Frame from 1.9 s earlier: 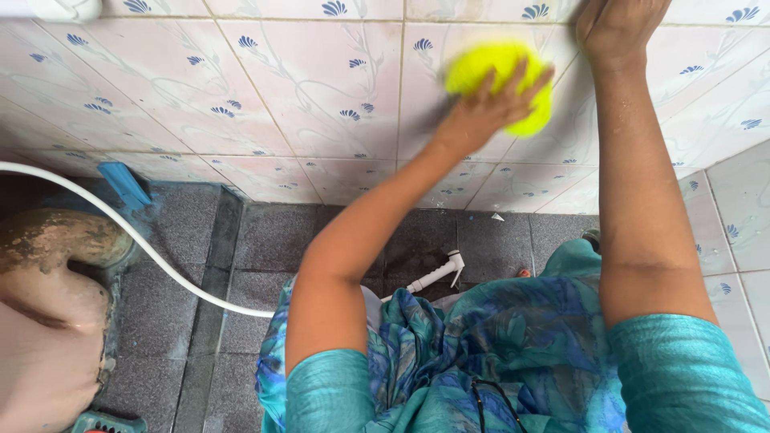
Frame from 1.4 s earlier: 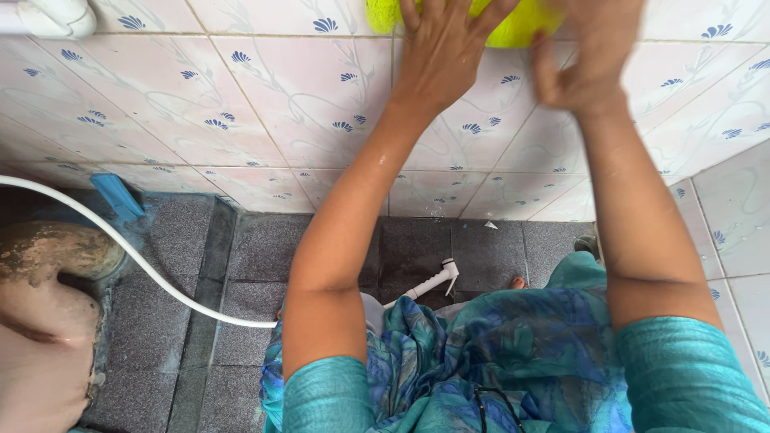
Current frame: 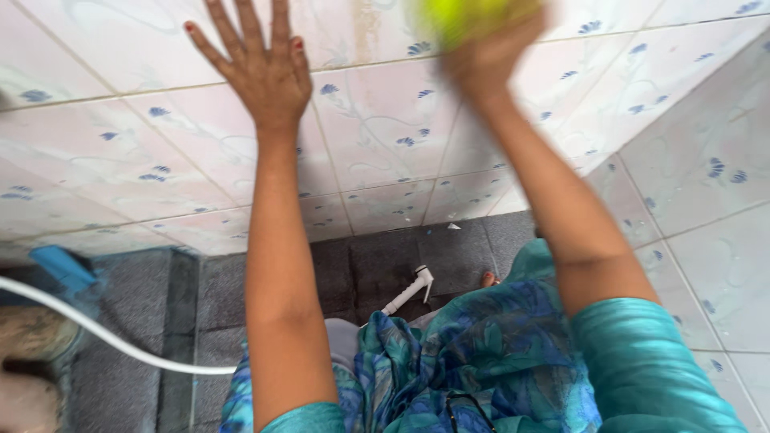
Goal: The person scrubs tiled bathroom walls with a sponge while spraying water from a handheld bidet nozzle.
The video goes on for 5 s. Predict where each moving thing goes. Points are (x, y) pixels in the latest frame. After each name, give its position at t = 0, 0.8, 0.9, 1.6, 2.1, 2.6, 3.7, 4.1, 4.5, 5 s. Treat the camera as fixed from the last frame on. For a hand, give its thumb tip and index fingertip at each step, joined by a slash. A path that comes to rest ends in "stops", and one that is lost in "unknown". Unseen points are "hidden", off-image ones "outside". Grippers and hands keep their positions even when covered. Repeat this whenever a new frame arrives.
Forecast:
neon yellow scrubbing sponge: (475, 17) (647, 34) (602, 21) (663, 78) (630, 101) (414, 121) (386, 143) (563, 110) (494, 155) (425, 177)
left hand: (293, 36)/outside (280, 53)/(259, 18) (276, 46)/(254, 9) (279, 53)/(256, 15) (285, 56)/(272, 9) (283, 49)/(264, 10) (284, 55)/(265, 19) (287, 49)/(267, 11) (284, 62)/(263, 28) (287, 50)/(267, 14)
right hand: (452, 42)/(437, 9) (694, 15)/(727, 32) outside/(650, 10) (656, 78)/(688, 83) (644, 80)/(651, 94) (419, 134)/(401, 123) (392, 160)/(374, 146) (533, 122)/(574, 116) (468, 156)/(498, 166) (434, 190)/(418, 179)

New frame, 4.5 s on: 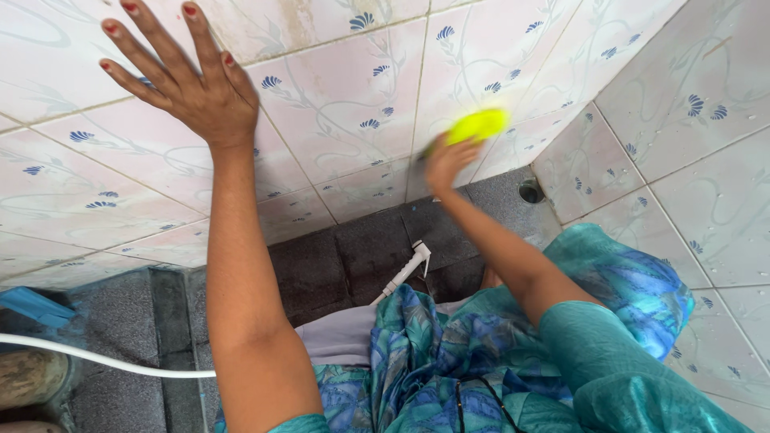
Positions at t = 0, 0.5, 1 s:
neon yellow scrubbing sponge: (472, 129) (402, 160) (577, 105)
left hand: (221, 59)/(192, 23) (220, 46)/(191, 7) (219, 47)/(185, 9)
right hand: (444, 133)/(477, 139) (414, 173)/(395, 164) (574, 93)/(602, 99)

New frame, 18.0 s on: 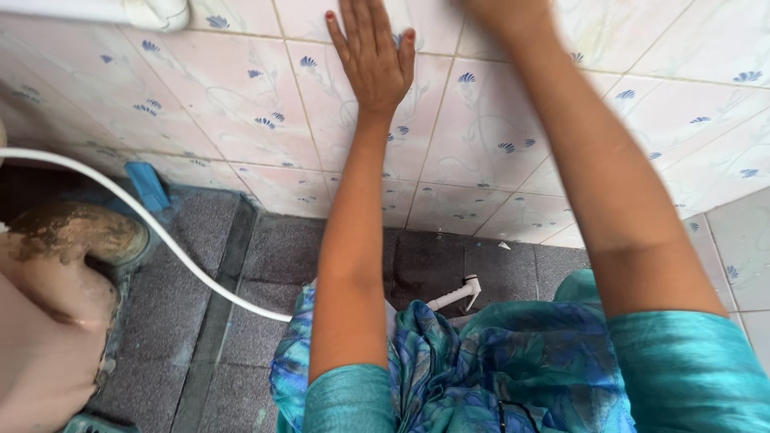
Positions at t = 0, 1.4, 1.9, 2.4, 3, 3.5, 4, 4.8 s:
neon yellow scrubbing sponge: hidden hidden (598, 56) outside outside (556, 103) hidden hidden
left hand: (407, 28)/outside (370, 29)/(326, 1) (383, 28)/outside (384, 28)/outside (381, 32)/outside (373, 29)/outside (377, 31)/outside (383, 38)/(344, 1)

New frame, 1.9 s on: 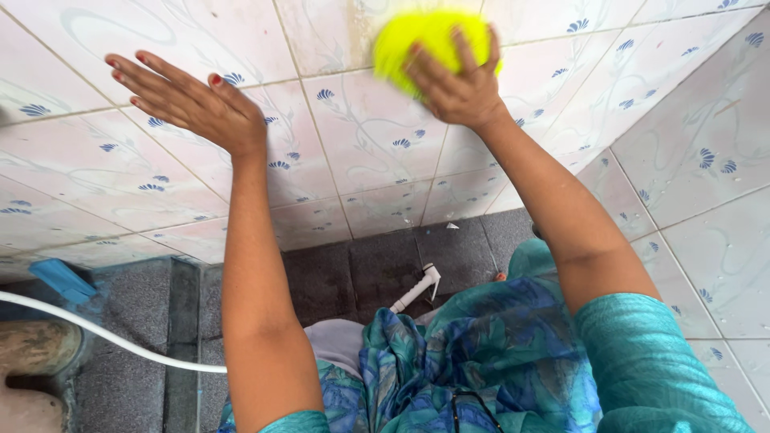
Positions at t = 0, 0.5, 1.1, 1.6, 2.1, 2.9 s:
neon yellow scrubbing sponge: (433, 51) (647, 25) (698, 20) (418, 100) hidden hidden
right hand: (423, 78)/(419, 53) (668, 7)/outside (662, 4)/(698, 14) (404, 129)/(390, 112) outside outside

